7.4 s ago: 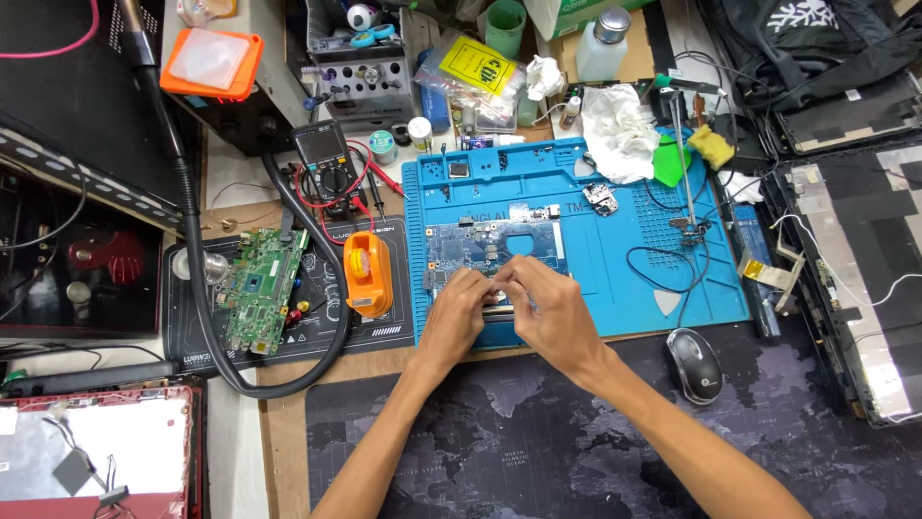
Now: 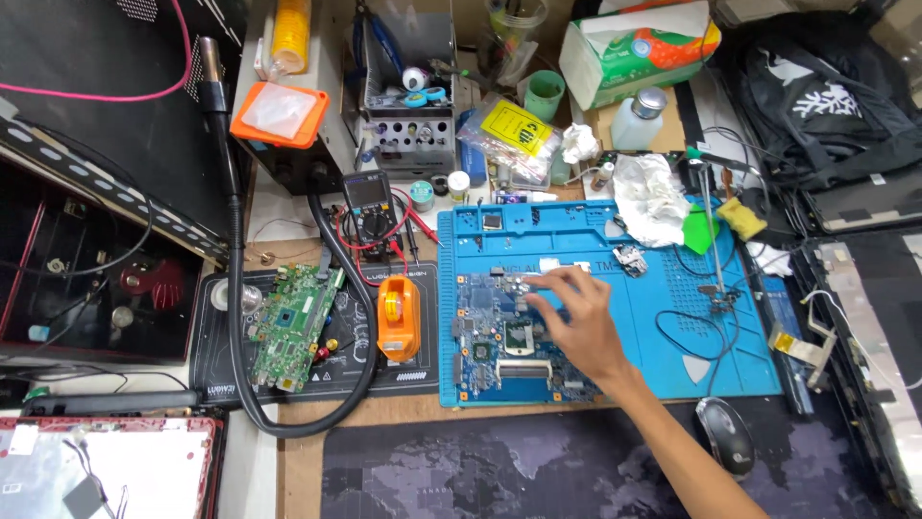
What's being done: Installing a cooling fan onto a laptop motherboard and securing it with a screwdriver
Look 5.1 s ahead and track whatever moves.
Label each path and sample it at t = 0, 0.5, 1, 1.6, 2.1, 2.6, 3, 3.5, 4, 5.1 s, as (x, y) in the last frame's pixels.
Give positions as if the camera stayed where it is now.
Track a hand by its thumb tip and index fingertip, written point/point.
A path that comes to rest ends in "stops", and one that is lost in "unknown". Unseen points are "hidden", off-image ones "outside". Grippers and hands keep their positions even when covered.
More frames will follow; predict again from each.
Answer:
right hand: (530, 294)/(524, 283) (599, 326)/(589, 305) (604, 323)/(592, 308) (622, 326)/(605, 311) (619, 325)/(606, 313) (598, 326)/(591, 316) (593, 325)/(586, 302) (662, 307)/(652, 285) (755, 280)/(741, 263) (791, 227)/(783, 222)

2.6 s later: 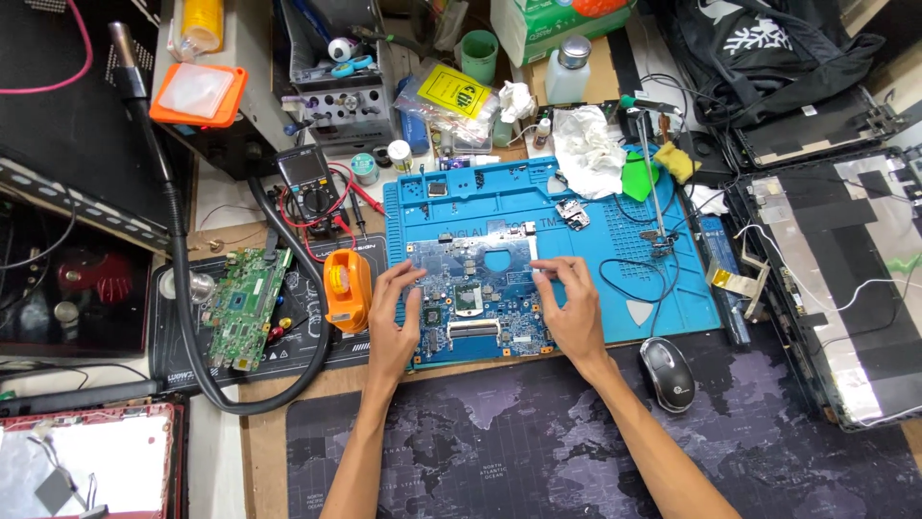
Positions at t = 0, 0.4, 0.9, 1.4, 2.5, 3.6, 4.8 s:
black cooling fan with copper heat pipe: (703, 153) (703, 153) (703, 153) (703, 153) (703, 153) (681, 154) (718, 114)
yellow sponge: (674, 163) (674, 163) (674, 163) (674, 163) (674, 163) (654, 175) (639, 180)
left hand: (415, 289)/(426, 270) (426, 293)/(441, 279) (493, 278)/(507, 267) (572, 263)/(582, 257) (597, 281)/(589, 278) (597, 285)/(590, 278) (587, 284)/(591, 276)
right hand: (537, 276)/(531, 267) (527, 274)/(522, 253) (585, 248)/(580, 229) (678, 215)/(667, 200) (716, 162)/(709, 158) (674, 157)/(698, 142) (749, 78)/(720, 114)

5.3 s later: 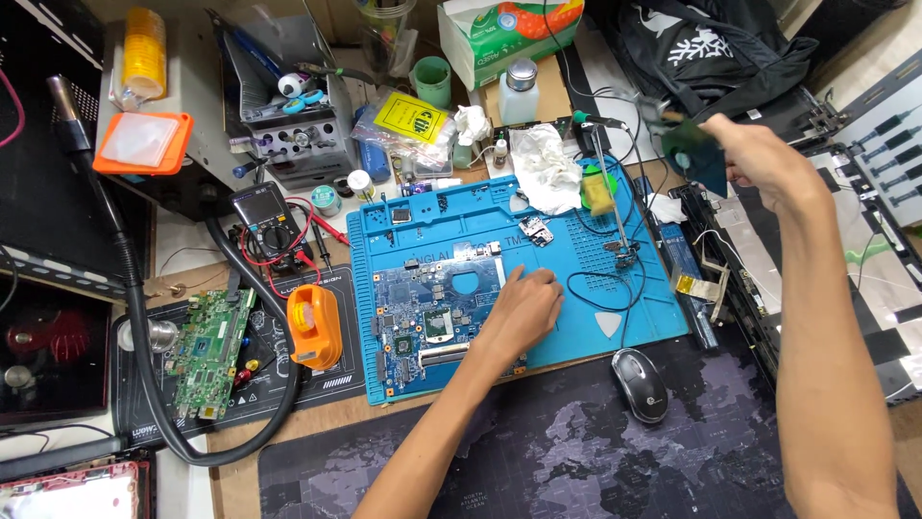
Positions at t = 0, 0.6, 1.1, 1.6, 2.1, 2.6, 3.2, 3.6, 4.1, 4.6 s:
black cooling fan with copper heat pipe: (693, 151) (658, 144) (521, 254) (494, 279) (478, 282) (475, 279) (465, 280) (468, 284) stops
left hand: (560, 298)/(555, 302) (553, 305)/(559, 287) (404, 330)/(424, 310) (386, 336)/(388, 321) (387, 336)/(388, 319) (386, 336)/(393, 321) (390, 336)/(397, 322) (383, 337)/(389, 317) (409, 342)/(414, 332) (414, 343)/(416, 338)
right hand: (705, 120)/(697, 153) (686, 123)/(651, 127) (520, 268)/(521, 227) (499, 303)/(488, 260) (484, 307)/(472, 269) (485, 303)/(472, 270) (473, 303)/(459, 272) (478, 310)/(463, 278) stops

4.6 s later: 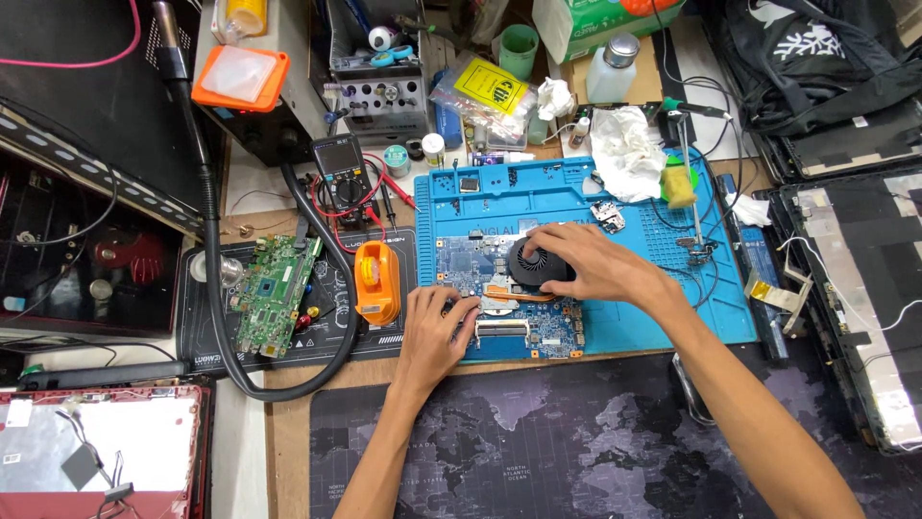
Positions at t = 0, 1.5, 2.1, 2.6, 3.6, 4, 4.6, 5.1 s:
left hand: (473, 310)/(476, 306) (475, 311)/(474, 306) (475, 310)/(474, 305) (477, 311)/(475, 304) (461, 273)/(452, 243) (427, 276)/(441, 248) (432, 272)/(441, 248) (435, 270)/(441, 246)
right hand: (543, 292)/(528, 256) (540, 261)/(537, 232) (556, 261)/(554, 238) (559, 260)/(557, 236) (508, 229)/(500, 212) (380, 175)/(352, 154) (359, 155)/(322, 127) (363, 153)/(311, 118)

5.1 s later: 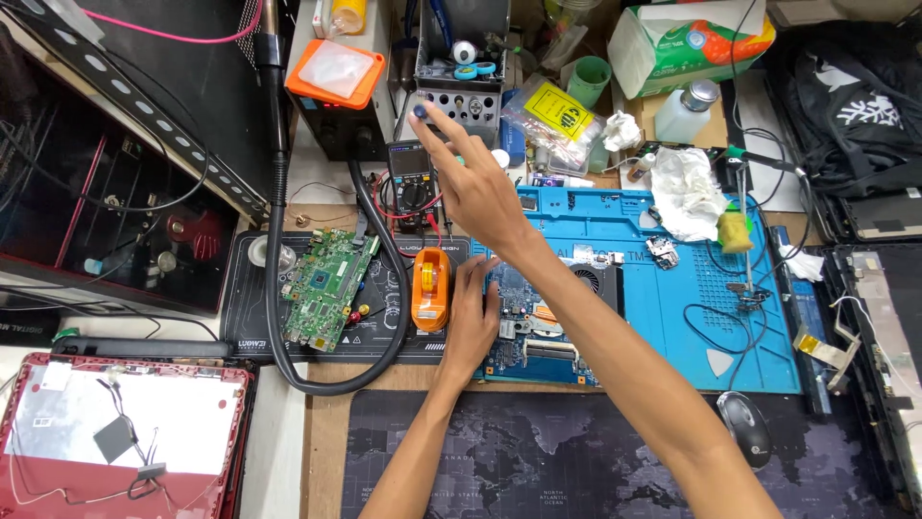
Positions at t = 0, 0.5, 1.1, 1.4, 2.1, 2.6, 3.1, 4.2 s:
thin screwdriver with dark blue handle: (422, 114) (543, 227) (648, 262) (646, 260) (651, 259) (664, 259) stops
left hand: (492, 282)/(501, 259) (496, 285)/(503, 258) (500, 285)/(507, 262) (504, 286)/(510, 264) (524, 270)/(527, 257) (562, 232)/(565, 228) (607, 199)/(604, 199) (605, 200)/(600, 201)
right hand: (448, 159)/(411, 120) (537, 221)/(532, 208) (653, 279)/(637, 298) (650, 274)/(636, 297) (654, 274)/(638, 296) (664, 274)/(647, 296) stops

